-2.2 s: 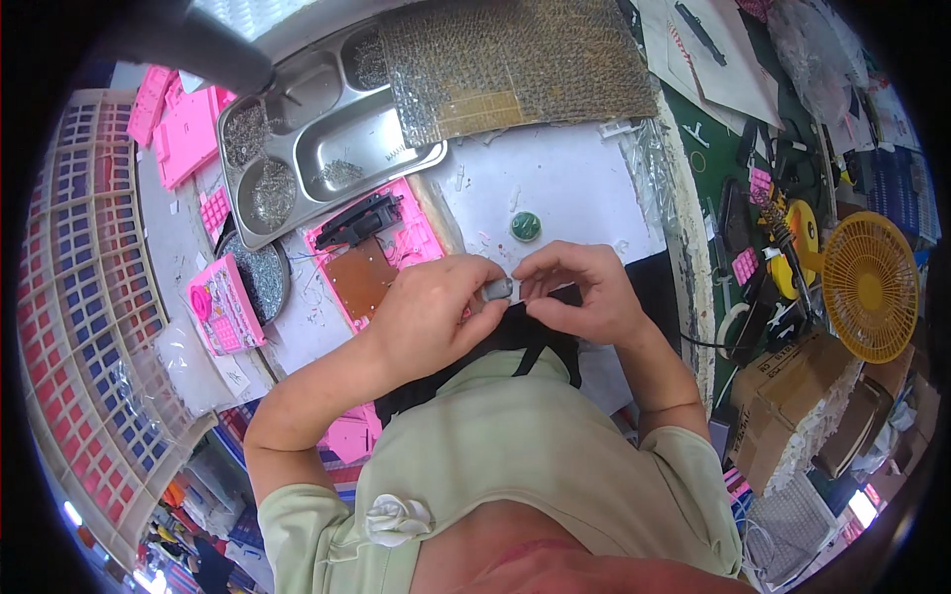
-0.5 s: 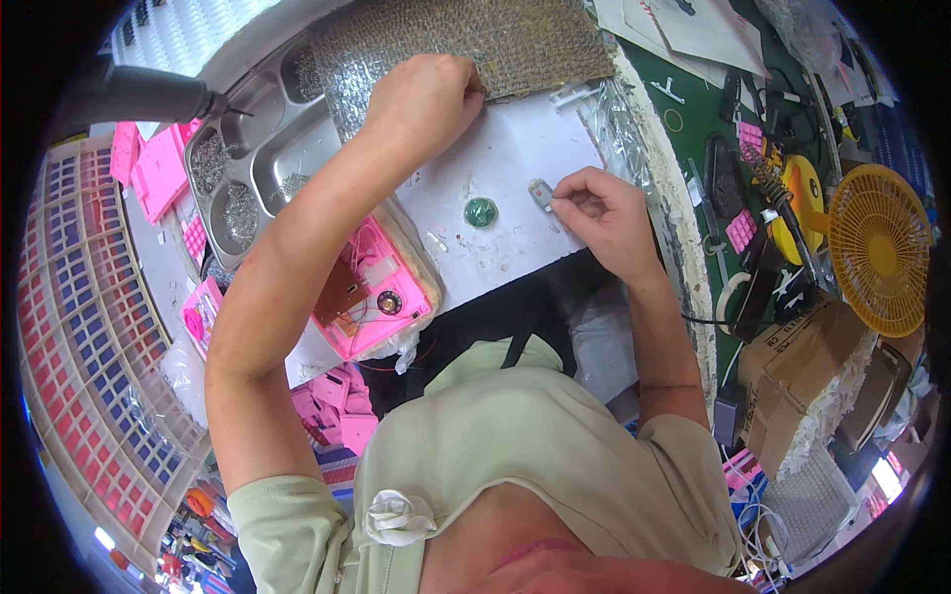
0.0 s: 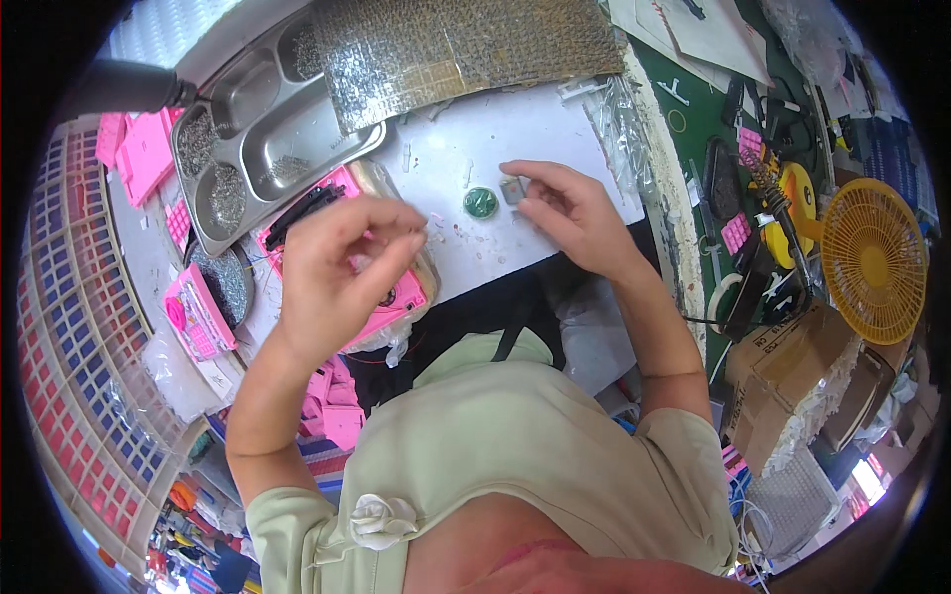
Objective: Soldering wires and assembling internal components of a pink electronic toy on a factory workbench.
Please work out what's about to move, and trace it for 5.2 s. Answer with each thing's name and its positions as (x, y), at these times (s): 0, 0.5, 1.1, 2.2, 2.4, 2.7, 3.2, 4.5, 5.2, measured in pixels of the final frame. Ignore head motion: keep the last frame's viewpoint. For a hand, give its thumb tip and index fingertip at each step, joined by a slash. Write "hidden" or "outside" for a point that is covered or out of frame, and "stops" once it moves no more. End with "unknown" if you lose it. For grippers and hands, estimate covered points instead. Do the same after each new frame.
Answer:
small silver DC motor: (513, 190) (483, 198) (419, 293) (393, 318) (392, 312) (395, 290) (391, 229) (374, 220) (378, 219)
left hand: (412, 241)/(412, 222) (397, 316)/(395, 306) (409, 318)/(391, 293) (390, 329)/(372, 321) (389, 327)/(371, 323) (354, 289)/(338, 277) (367, 238)/(352, 238) (374, 278)/(362, 266) (321, 273)/(290, 254)
right hand: (524, 211)/(511, 174) (504, 202)/(478, 181) (426, 318)/(407, 270) (415, 325)/(388, 322) (415, 320)/(384, 315) (419, 298)/(389, 290) (410, 237)/(386, 222) (387, 232)/(375, 206) (394, 220)/(374, 202)

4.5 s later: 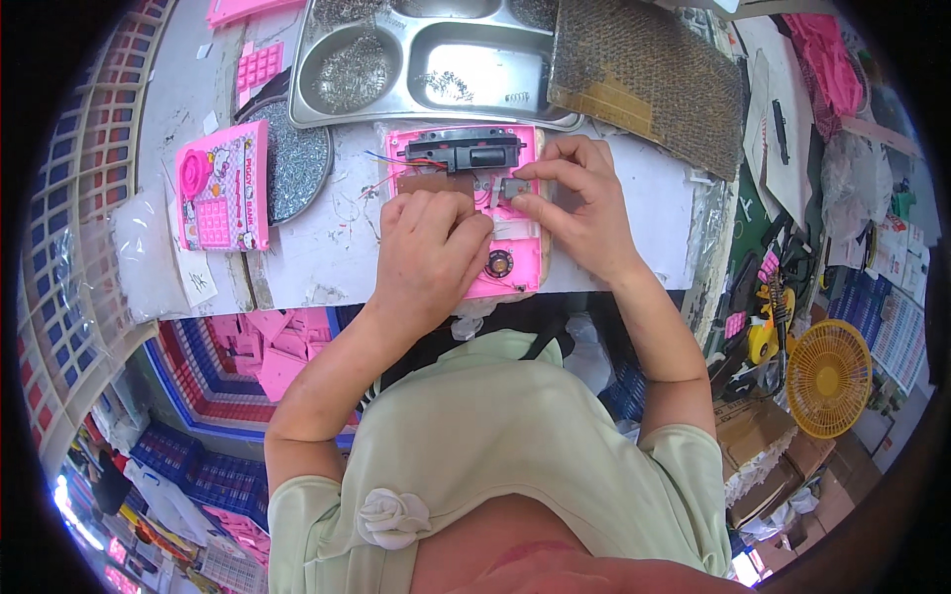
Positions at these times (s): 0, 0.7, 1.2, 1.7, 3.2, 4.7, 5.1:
thin red and blue wires: (383, 159) (404, 173) (419, 183) (423, 204) (447, 182) (431, 169) (431, 169)
thin yellow wire: hidden hidden hidden hidden (450, 194) (439, 196) (512, 193)
left hand: (482, 242)/(486, 226) (440, 211)/(429, 174) (406, 201)/(404, 190) (404, 216)/(401, 207) (433, 192)/(437, 170) (408, 206)/(415, 190) (473, 214)/(489, 182)
right hand: (519, 206)/(523, 176) (532, 199)/(524, 173) (461, 186)/(441, 171) (455, 199)/(436, 182) (475, 207)/(467, 192) (468, 194)/(457, 178) (507, 198)/(510, 184)

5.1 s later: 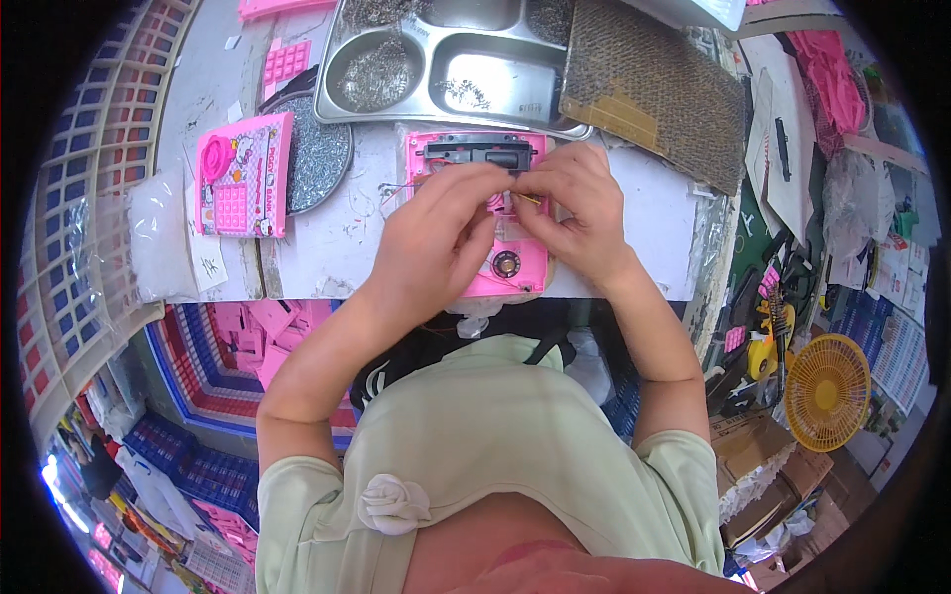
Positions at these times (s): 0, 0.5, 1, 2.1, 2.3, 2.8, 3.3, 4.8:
black soldering iron: (780, 330) (780, 330) (780, 330) (623, 271) (620, 267) (615, 277) (615, 277) (623, 278)
left hand: (485, 214)/(501, 183) (498, 189)/(505, 179) (499, 225)/(504, 212) (506, 210)/(505, 202) stops
right hand: (517, 201)/(521, 188) (628, 231)/(636, 225) (771, 362)/(769, 352) (593, 284)/(608, 263) (589, 280)/(605, 259) (583, 284)/(600, 264) (582, 282)/(600, 263) (590, 282)/(610, 266)

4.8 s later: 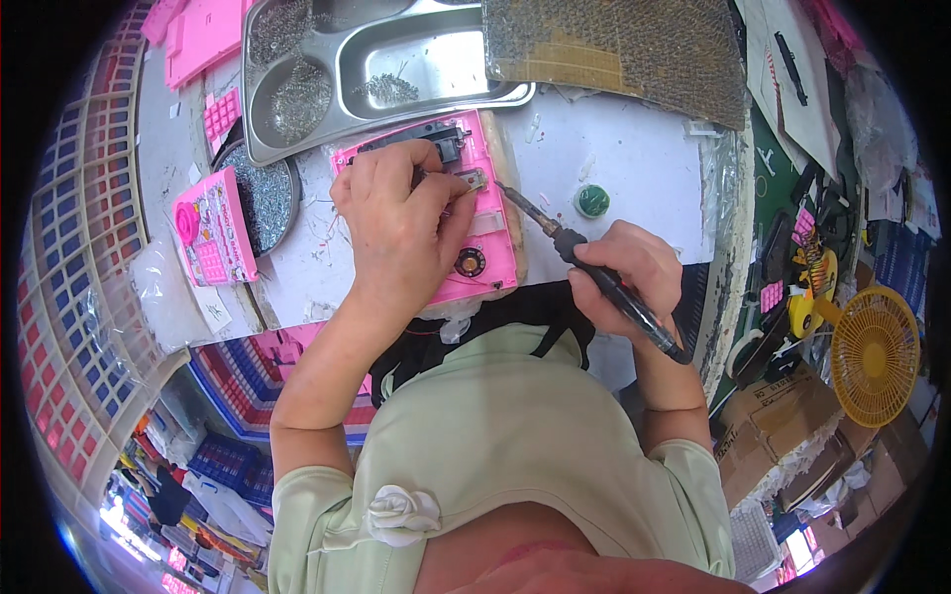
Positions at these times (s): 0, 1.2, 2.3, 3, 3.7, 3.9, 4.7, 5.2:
black soldering iron: (591, 264) (585, 253) (567, 263) (564, 263) (586, 251) (596, 247) (612, 241) (581, 202)
thin yellow wire: (475, 187) hidden hidden hidden hidden hidden (420, 190) (420, 190)
left hand: (459, 201)/(455, 188) (461, 188)/(463, 180) (461, 187)/(461, 181) (461, 186)/(460, 184) (461, 186)/(461, 179) (460, 187)/(461, 180) (398, 203)/(377, 155) (384, 185)/(381, 178)
right hand: (571, 265)/(584, 247) (563, 253)/(576, 233) (546, 262)/(554, 251) (552, 272)/(547, 260) (564, 252)/(574, 233) (575, 248)/(589, 229) (593, 245)/(609, 224) (551, 228)/(567, 183)

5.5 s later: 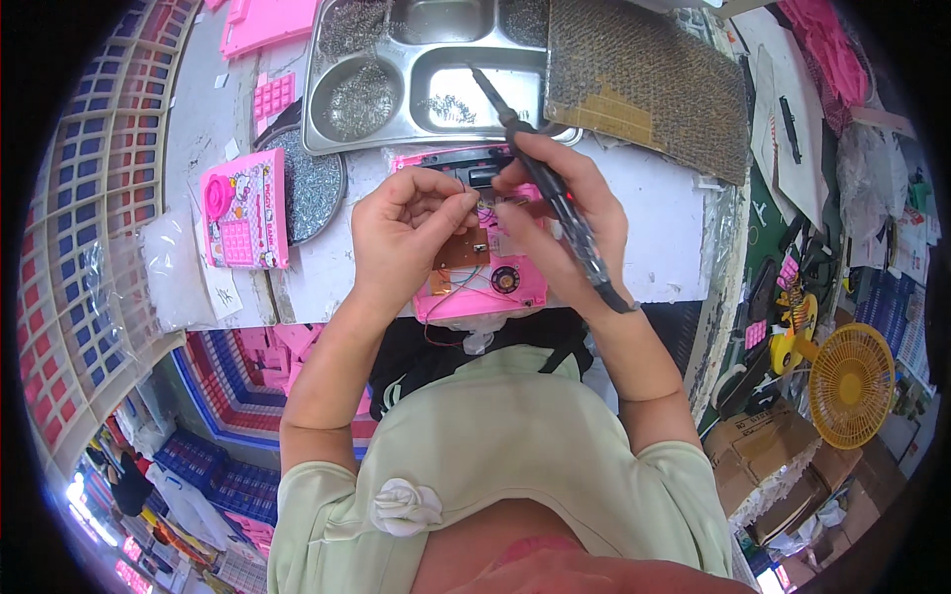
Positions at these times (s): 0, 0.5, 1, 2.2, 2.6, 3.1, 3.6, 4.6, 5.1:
black soldering iron: (545, 178) (516, 177) (580, 227) (571, 268) (571, 264) (569, 258) (569, 256) (638, 267) (637, 276)
thin red and blue wires: (478, 198) (471, 195) (472, 198) (468, 194) (467, 194) (468, 194) (466, 194) (444, 193) (444, 193)
left hand: (464, 198)/(461, 189) (455, 207)/(455, 202) (465, 205)/(453, 204) (457, 203)/(446, 200) (460, 204)/(446, 203) (460, 201)/(448, 200) (461, 200)/(447, 199) (498, 246)/(495, 225) (491, 244)/(493, 233)
right hand: (511, 208)/(520, 140) (490, 201)/(487, 147) (545, 240)/(565, 209) (551, 265)/(548, 254) (553, 265)/(551, 250) (549, 255)/(543, 241) (549, 252)/(542, 235) (621, 270)/(635, 250) (624, 276)/(638, 255)

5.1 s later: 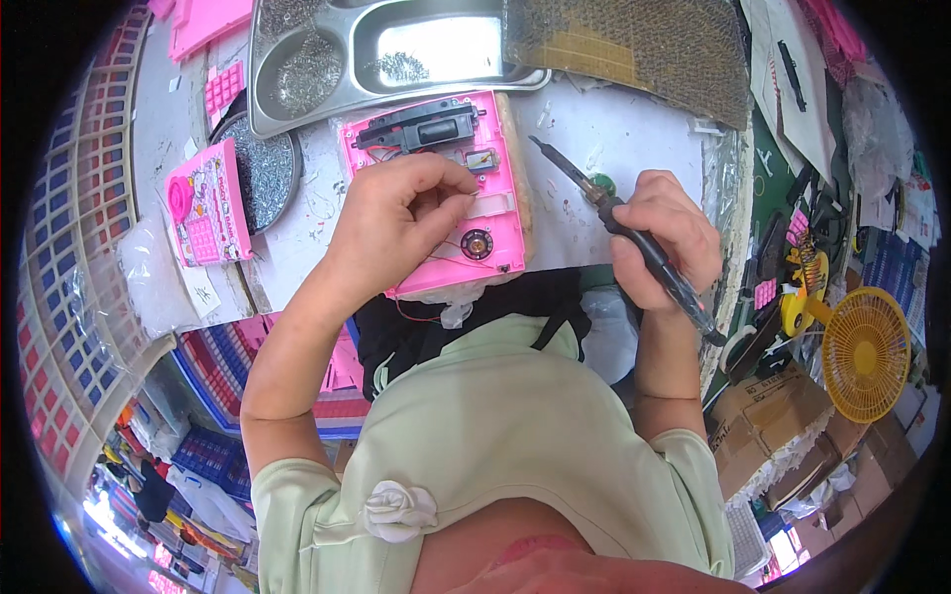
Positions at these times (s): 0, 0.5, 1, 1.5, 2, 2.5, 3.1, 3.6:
black soldering iron: (627, 232) (607, 278) (608, 263) (485, 243) (544, 247) (596, 277) (589, 272) (577, 289)
left hand: (459, 206)/(461, 194) (468, 236)/(466, 226) (462, 229)/(467, 216) (445, 222)/(441, 208) (450, 223)/(449, 208) (454, 238)/(460, 224) stops
right hand: (612, 233)/(625, 207) (595, 285)/(590, 263) (582, 280)/(583, 248) (478, 260)/(456, 226) (515, 259)/(519, 220) (576, 280)/(569, 262) (565, 275)/(556, 258) (555, 286)/(542, 270)

